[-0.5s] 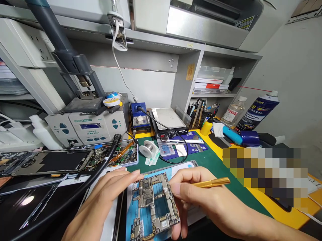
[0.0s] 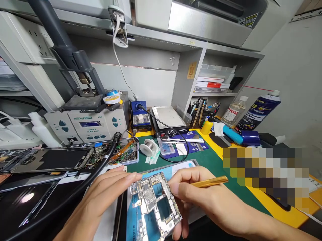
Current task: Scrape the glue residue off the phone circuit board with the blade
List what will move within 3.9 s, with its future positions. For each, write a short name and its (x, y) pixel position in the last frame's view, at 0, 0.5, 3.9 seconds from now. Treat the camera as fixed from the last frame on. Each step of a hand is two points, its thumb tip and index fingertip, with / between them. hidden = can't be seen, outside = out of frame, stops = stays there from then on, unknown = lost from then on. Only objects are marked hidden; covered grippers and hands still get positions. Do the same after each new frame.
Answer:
phone circuit board: (155, 208) (155, 209) (154, 196)
gold-handled craft knife: (204, 183) (205, 184) (224, 240)
right hand: (162, 189)/(175, 206) (164, 191)/(176, 209) (189, 209)/(189, 223)

